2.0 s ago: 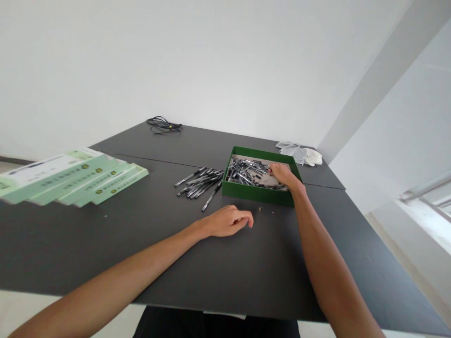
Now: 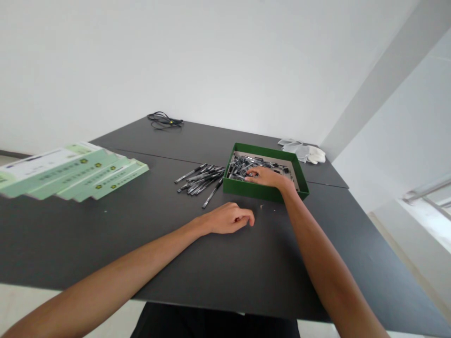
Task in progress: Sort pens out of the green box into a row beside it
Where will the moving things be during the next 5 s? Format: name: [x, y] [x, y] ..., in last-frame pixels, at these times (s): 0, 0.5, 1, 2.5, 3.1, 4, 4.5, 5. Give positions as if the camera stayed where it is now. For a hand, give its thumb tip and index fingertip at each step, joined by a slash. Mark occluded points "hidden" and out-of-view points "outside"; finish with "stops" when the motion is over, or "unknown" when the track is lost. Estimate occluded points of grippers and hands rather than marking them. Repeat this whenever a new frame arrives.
clear pen barrel with black grip: hidden hidden [276, 162] [250, 185] [247, 189] stops
thin black ink refill: hidden hidden hidden hidden hidden hidden [263, 133] [265, 146]
left hand: [249, 220]/[253, 228] [249, 220]/[252, 228] [249, 220]/[252, 227] [236, 188]/[252, 198] [250, 204]/[251, 206] [250, 203]/[246, 206] stops
right hand: [247, 179]/[245, 175] [256, 177]/[256, 173] [270, 171]/[272, 171] [256, 177]/[263, 179] [256, 168]/[255, 171] [264, 172]/[262, 173] [261, 158]/[263, 158] [254, 167]/[255, 167]

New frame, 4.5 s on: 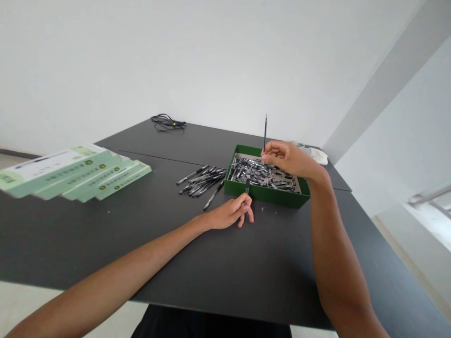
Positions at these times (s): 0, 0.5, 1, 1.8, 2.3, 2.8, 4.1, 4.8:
thin black ink refill: [265, 135] [267, 148] [265, 154] [261, 157] [253, 184] hidden hidden hidden
right hand: [263, 160]/[265, 160] [256, 169]/[257, 169] [255, 174]/[256, 174] [256, 176]/[257, 177] [257, 176]/[255, 176] [265, 165]/[263, 166] [283, 170]/[276, 163] [283, 159]/[280, 165]

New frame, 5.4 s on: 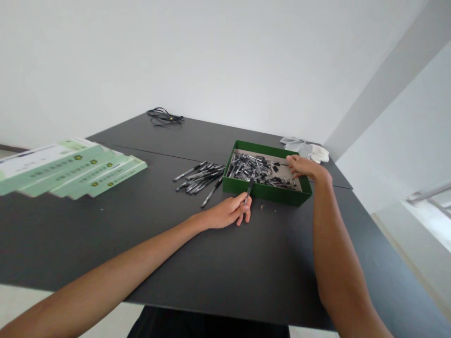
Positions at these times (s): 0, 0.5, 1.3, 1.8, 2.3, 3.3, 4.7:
right hand: [287, 160]/[286, 162] [288, 180]/[288, 178] [287, 180]/[282, 177] unknown

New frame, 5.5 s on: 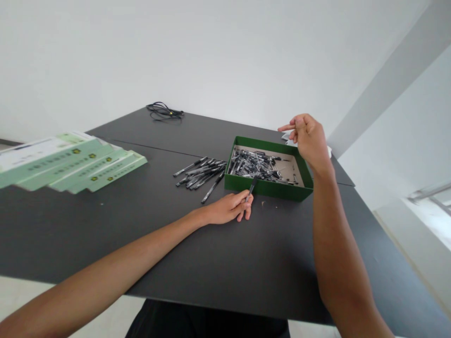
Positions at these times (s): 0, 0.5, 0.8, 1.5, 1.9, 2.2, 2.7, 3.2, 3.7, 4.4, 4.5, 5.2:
small silver pen tip: [295, 119] [295, 118] [279, 129] [265, 160] [262, 168] [259, 171] stops
right hand: [296, 114]/[288, 126] [293, 114]/[291, 121] [278, 125]/[281, 129] [265, 159]/[264, 161] [263, 168]/[263, 169] [261, 172]/[261, 173] [257, 174]/[266, 177] [265, 177]/[257, 175] [256, 177]/[261, 177] [256, 178]/[260, 177] [257, 179]/[257, 175] [259, 179]/[253, 173]

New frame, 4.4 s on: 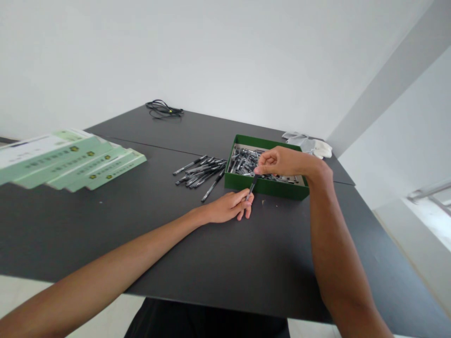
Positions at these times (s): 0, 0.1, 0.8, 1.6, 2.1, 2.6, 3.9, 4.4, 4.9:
right hand: [257, 176]/[260, 176] [257, 177]/[257, 174] [259, 178]/[254, 172] [256, 176]/[256, 174] [258, 176]/[262, 178] [280, 163]/[276, 163] [292, 163]/[288, 159] unknown

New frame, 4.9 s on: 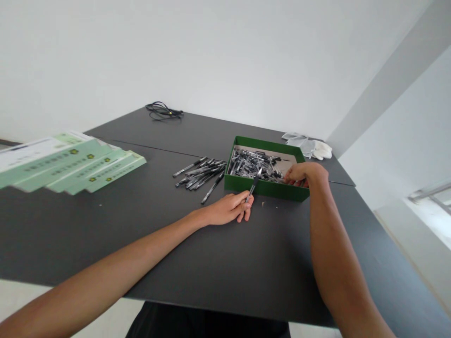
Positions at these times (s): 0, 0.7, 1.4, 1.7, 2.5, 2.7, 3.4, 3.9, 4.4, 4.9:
clear pen cap with black clip: hidden [273, 169] [271, 161] [265, 157] hidden hidden [267, 151] [267, 136] [268, 140] [262, 157]
right hand: [286, 182]/[287, 182] [270, 176]/[278, 180] [269, 167]/[269, 167] [266, 161]/[264, 160] [251, 169]/[249, 167] [248, 175]/[246, 175] [271, 150]/[267, 151] [272, 139]/[263, 136] [265, 145]/[260, 142] [264, 159]/[260, 160]

